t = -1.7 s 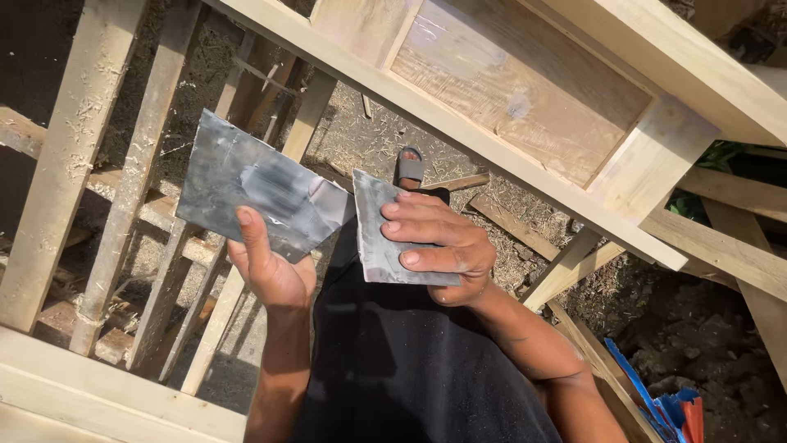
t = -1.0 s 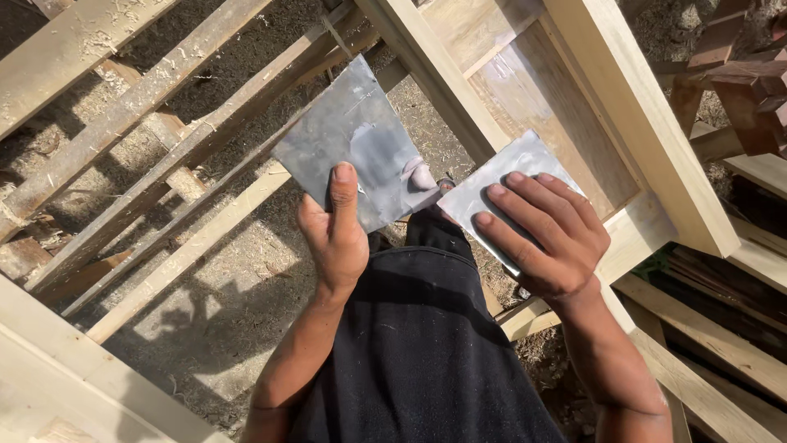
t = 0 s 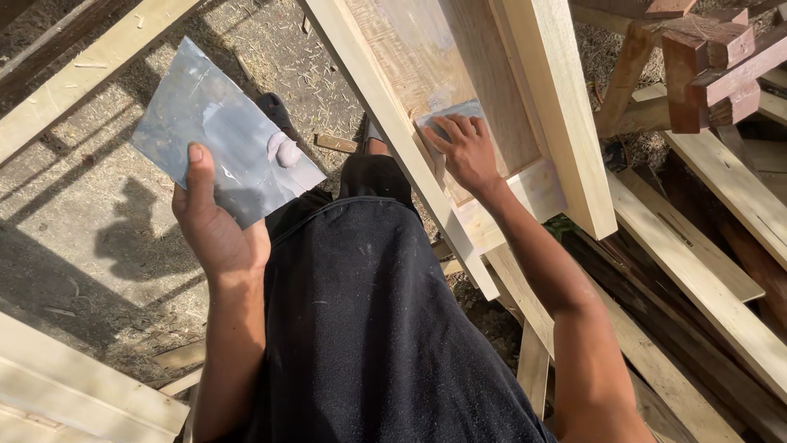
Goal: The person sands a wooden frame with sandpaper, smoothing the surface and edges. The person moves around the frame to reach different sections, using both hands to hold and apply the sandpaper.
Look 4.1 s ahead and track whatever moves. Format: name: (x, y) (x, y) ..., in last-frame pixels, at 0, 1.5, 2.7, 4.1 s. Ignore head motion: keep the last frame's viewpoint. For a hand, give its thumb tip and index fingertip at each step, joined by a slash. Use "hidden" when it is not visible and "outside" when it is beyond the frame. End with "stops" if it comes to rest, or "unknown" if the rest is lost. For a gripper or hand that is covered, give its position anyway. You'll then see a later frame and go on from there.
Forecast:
large metal putty plate: (221, 135) (260, 132) (227, 120) outside
small metal putty scraper: (450, 124) (479, 136) (355, 131) outside
left hand: (199, 148)/(214, 119) (235, 148)/(250, 125) (203, 132)/(258, 153) outside/(6, 362)
right hand: (449, 147)/(426, 127) (487, 140)/(461, 122) (369, 127)/(327, 130) outside

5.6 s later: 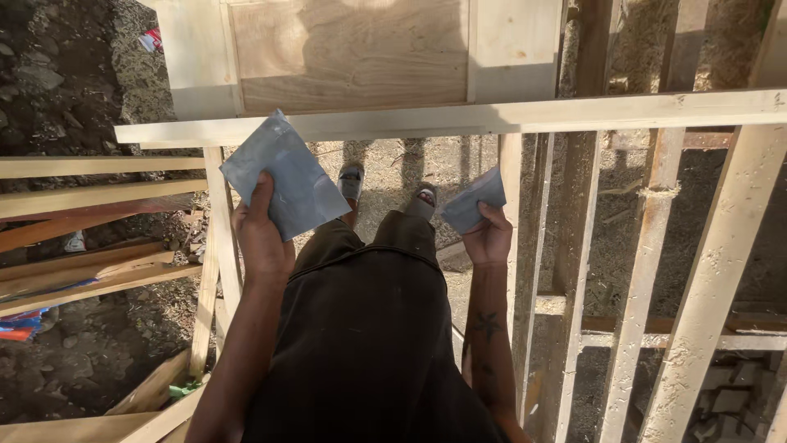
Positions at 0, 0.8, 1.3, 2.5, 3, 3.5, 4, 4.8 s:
large metal putty plate: (283, 174) (233, 168) (50, 114) (201, 100) (218, 117) (199, 97) (186, 88) (267, 16)
small metal putty scraper: (475, 201) (412, 179) (399, 152) outside outside (498, 37) outside (478, 55)
left hand: (263, 178)/(274, 169) (210, 173)/(224, 164) (20, 130)/(45, 114) (176, 98)/(189, 96) (195, 114)/(209, 110) (174, 95)/(186, 93) (164, 89)/(177, 94) (245, 14)/(259, 18)
right hand: (484, 206)/(484, 183) (422, 183)/(420, 165) (402, 152)/(412, 127) (506, 6)/outside (503, 12)/outside (499, 56)/(474, 32) (519, 3)/outside (498, 65)/(465, 54)

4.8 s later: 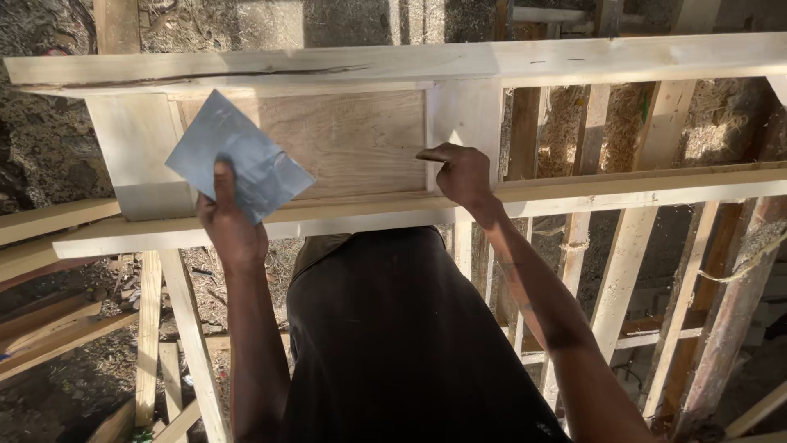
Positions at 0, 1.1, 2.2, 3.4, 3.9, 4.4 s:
large metal putty plate: (237, 156) (293, 132) (272, 155) (239, 183) (240, 191) (231, 191)
small metal putty scraper: (433, 156) (431, 171) (480, 94) (456, 136) (500, 94) (444, 117)
left hand: (218, 165)/(226, 152) (288, 155)/(312, 162) (249, 161)/(258, 151) (214, 191)/(227, 182) (217, 201)/(226, 190) (207, 199)/(219, 187)
right hand: (450, 166)/(421, 156) (405, 189)/(403, 179) (472, 111)/(461, 83) (450, 155)/(437, 133) (506, 114)/(488, 92) (449, 137)/(448, 116)

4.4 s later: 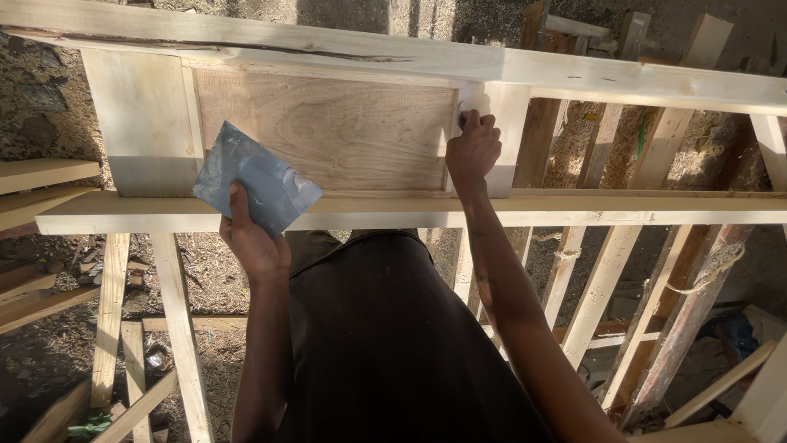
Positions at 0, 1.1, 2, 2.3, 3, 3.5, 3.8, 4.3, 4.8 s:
large metal putty plate: (255, 180) (214, 187) (309, 140) (290, 145) (297, 141) (229, 123) (132, 180) (273, 286) (292, 320)
small metal putty scraper: (465, 119) (479, 114) (417, 202) (410, 232) (436, 183) (475, 177) (536, 171) (481, 171) (485, 141)
left hand: (231, 187)/(241, 174) (190, 190)/(201, 178) (282, 163)/(303, 142) (270, 177)/(290, 152) (291, 175)/(314, 177) (208, 158)/(224, 127) (104, 226)/(126, 192) (261, 318)/(265, 290) (283, 352)/(287, 331)
right hand: (467, 140)/(469, 118) (476, 128)/(476, 113) (429, 236)/(432, 220) (404, 266)/(412, 251) (402, 197)/(401, 190) (478, 189)/(457, 174) (548, 174)/(541, 170) (494, 169)/(472, 169) (495, 145)/(471, 141)

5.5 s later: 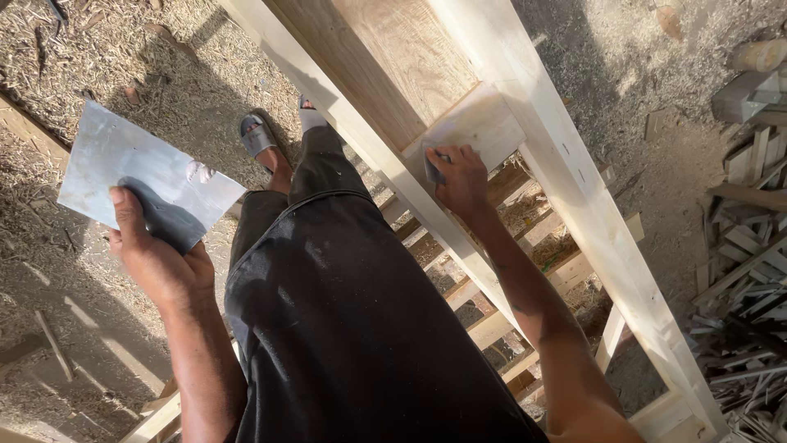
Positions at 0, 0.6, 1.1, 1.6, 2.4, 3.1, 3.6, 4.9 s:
large metal putty plate: (145, 176) (175, 186) (183, 203) (185, 203) (182, 153) outside outside outside
small metal putty scraper: (435, 169) (455, 125) (461, 160) (447, 147) (485, 145) (452, 151) (412, 127) (435, 73)
left hand: (108, 195)/(127, 188) (149, 209)/(165, 203) (158, 224)/(168, 212) (160, 222)/(174, 217) (144, 158)/(163, 159) outside outside outside
right hand: (441, 177)/(427, 151) (464, 147)/(440, 141) (461, 157)/(439, 155) (440, 167)/(421, 159) (483, 163)/(483, 139) (432, 162)/(463, 151) (391, 116)/(430, 112) (408, 56)/(440, 28)

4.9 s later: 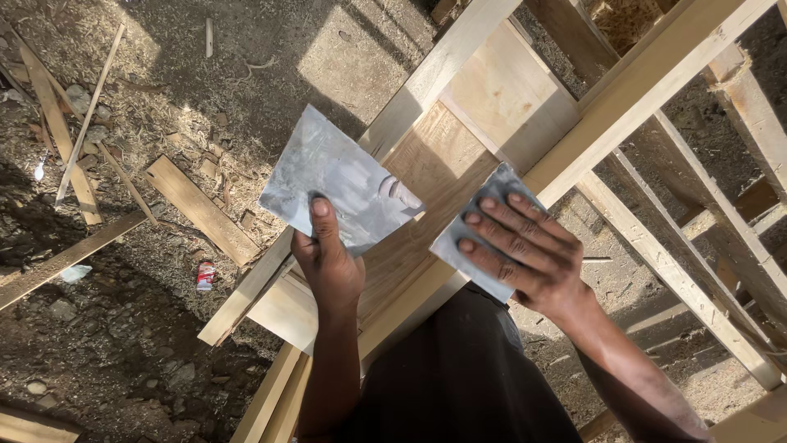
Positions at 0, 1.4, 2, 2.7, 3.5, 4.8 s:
large metal putty plate: (336, 182) (305, 188) (285, 194) (357, 192) (298, 185) (302, 196)
small metal putty scraper: (489, 230) (494, 160) (475, 180) (441, 249) (543, 129) (541, 106)
left hand: (320, 206)/(339, 213) (284, 197)/(294, 186) (263, 207)/(273, 191) (341, 207)/(357, 230) (275, 203)/(288, 183) (281, 198)/(292, 189)
right hand: (472, 245)/(462, 243) (475, 187)/(490, 145) (462, 209)/(477, 164) (438, 276)/(416, 272) (539, 145)/(530, 117) (519, 125)/(539, 87)

